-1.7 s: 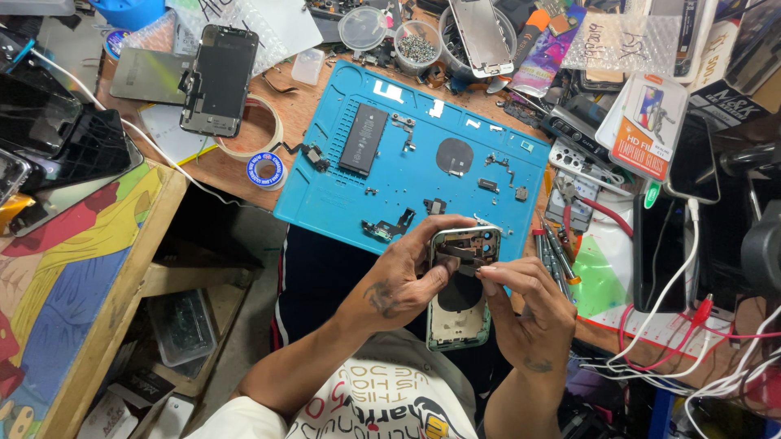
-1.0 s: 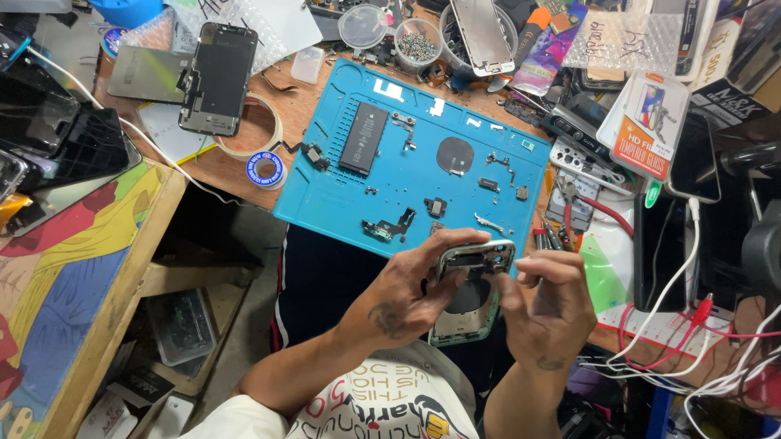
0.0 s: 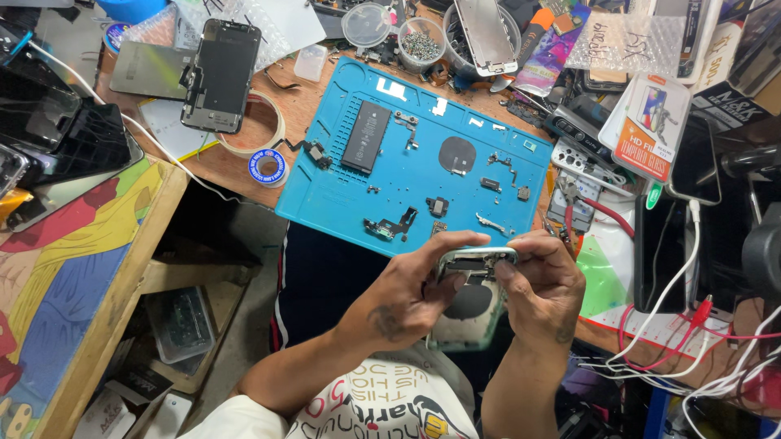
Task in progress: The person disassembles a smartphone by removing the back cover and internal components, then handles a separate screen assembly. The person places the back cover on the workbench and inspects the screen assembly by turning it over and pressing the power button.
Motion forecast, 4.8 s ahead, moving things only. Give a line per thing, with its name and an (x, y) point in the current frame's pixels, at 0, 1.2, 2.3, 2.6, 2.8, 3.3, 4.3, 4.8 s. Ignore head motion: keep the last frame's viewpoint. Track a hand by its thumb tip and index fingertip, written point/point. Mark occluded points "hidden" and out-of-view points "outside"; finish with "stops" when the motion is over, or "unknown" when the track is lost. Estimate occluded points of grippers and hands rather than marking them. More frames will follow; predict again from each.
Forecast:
mint green phone back housing: (469, 299) (451, 333) (450, 327) (449, 325) (448, 323) (448, 318) (447, 313) (444, 310)
left hand: (455, 286)/(476, 243) (440, 272)/(449, 240) (439, 267)/(452, 236) (439, 268)/(452, 237) stops
right hand: (503, 263)/(516, 248) (502, 269)/(482, 248) (505, 262)/(484, 243) (505, 261)/(486, 242) (504, 261)/(486, 240) (483, 277)/(490, 240) (487, 280)/(496, 243) (481, 278)/(494, 243)

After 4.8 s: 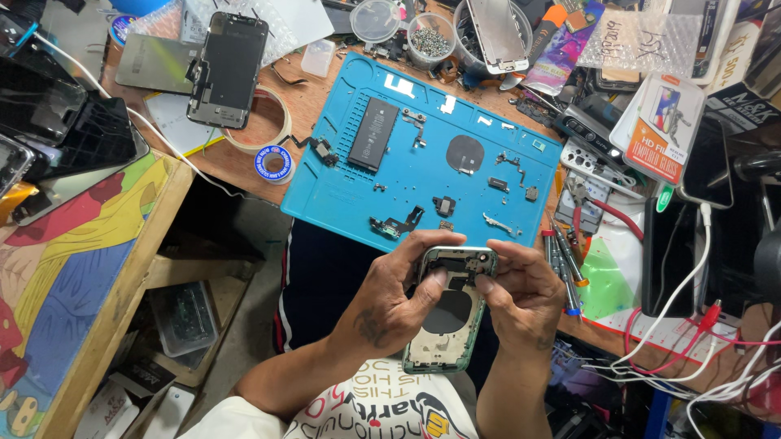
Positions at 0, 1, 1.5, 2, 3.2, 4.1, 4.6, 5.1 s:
left hand: (445, 275)/(461, 240) (450, 267)/(454, 235) (447, 266)/(450, 235) (448, 269)/(451, 238) (448, 263)/(454, 236) (452, 274)/(459, 245) (450, 267)/(454, 236) (443, 256)/(454, 233)
right hand: (483, 279)/(497, 244) (462, 279)/(486, 240) (465, 272)/(488, 243) (477, 272)/(491, 246) (482, 297)/(491, 241) (489, 297)/(492, 250) (481, 289)/(491, 243) (479, 287)/(491, 240)

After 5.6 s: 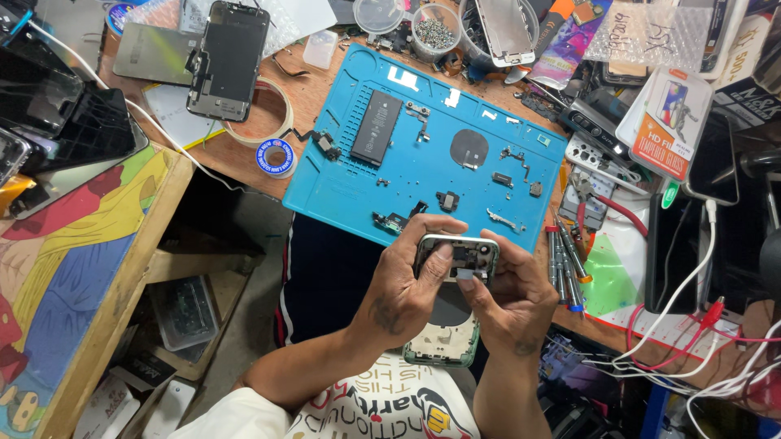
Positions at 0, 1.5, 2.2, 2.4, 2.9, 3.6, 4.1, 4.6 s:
right hand: (466, 277)/(489, 237) (494, 265)/(511, 238) (488, 271)/(510, 238) (493, 280)/(510, 236) (492, 277)/(504, 238) (497, 267)/(504, 244) (504, 261)/(504, 242) (494, 276)/(502, 243)

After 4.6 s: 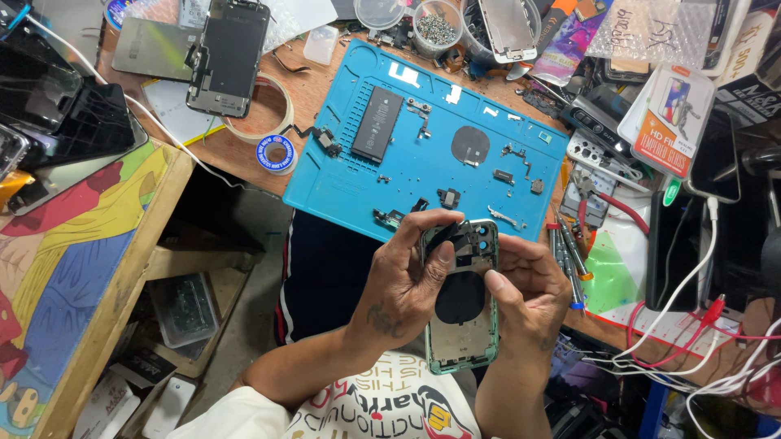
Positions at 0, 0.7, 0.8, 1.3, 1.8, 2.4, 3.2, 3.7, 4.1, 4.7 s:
mint green phone back housing: (460, 298) (459, 297) (458, 297) (458, 297) (458, 297) (458, 294) (454, 290) (455, 286) (455, 286) (456, 273)
left hand: (454, 247)/(459, 218) (453, 251)/(459, 222) (454, 251)/(459, 222) (452, 252)/(456, 223) (450, 250)/(457, 221) (457, 258)/(460, 227) (445, 238)/(453, 208) (447, 240)/(452, 208) (452, 243)/(452, 206) (442, 243)/(441, 190)

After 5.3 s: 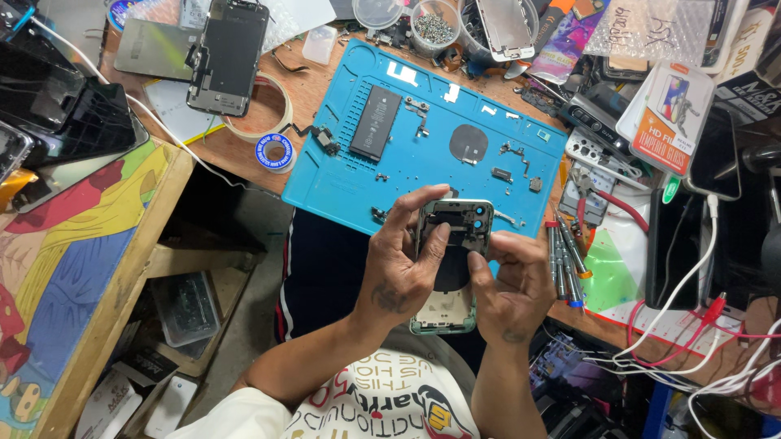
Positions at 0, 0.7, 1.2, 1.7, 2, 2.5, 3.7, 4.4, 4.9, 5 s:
mint green phone back housing: (449, 268) (447, 268) (448, 272) (451, 271) (448, 270) (446, 270) (509, 268) (499, 256) stops
left hand: (447, 230)/(445, 187) (437, 218)/(441, 195) (441, 222)/(444, 204) (448, 224)/(446, 202) (450, 222)/(448, 203) (456, 226)/(452, 207) (487, 266)/(483, 239) (478, 257)/(473, 226) stops
right hand: (475, 257)/(497, 239) (469, 252)/(487, 242) (475, 253)/(495, 226) (477, 246)/(493, 226) (474, 247)/(492, 226) (472, 247)/(489, 227) (576, 270)/(588, 252) (580, 258)/(589, 249) (580, 277)/(591, 266) (578, 278)/(587, 268)

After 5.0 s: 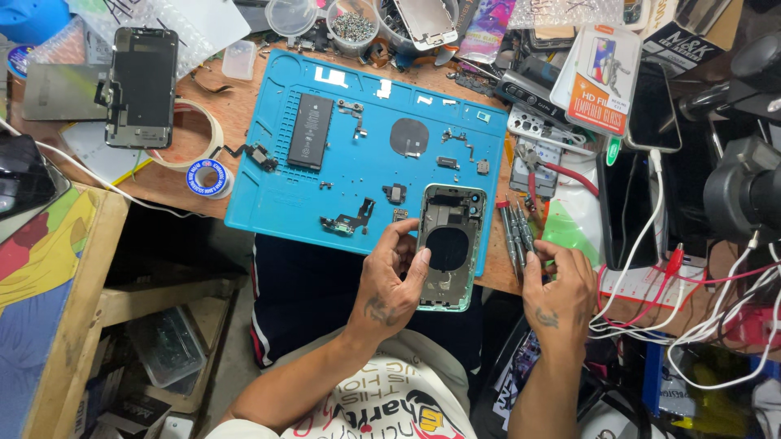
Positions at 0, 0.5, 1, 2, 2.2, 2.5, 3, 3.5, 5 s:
mint green phone back housing: (448, 248) (450, 250) (463, 248) (525, 221) (533, 220) (526, 223) (525, 222) (525, 222) (511, 217)
left hand: (427, 252)/(420, 222) (430, 253)/(424, 225) (448, 254)/(440, 224) (475, 253)/(470, 217) (474, 260)/(476, 231) (484, 271)/(488, 244) (484, 278)/(490, 250) (485, 275)/(490, 250) (269, 366)/(244, 363)
right hand: (531, 257)/(539, 246) (504, 257)/(533, 241) (503, 258)/(527, 245) (533, 257)/(562, 229) (542, 254)/(570, 228) (537, 253)/(566, 228) (533, 249)/(559, 232) (531, 253)/(552, 241) (475, 246)/(496, 227)

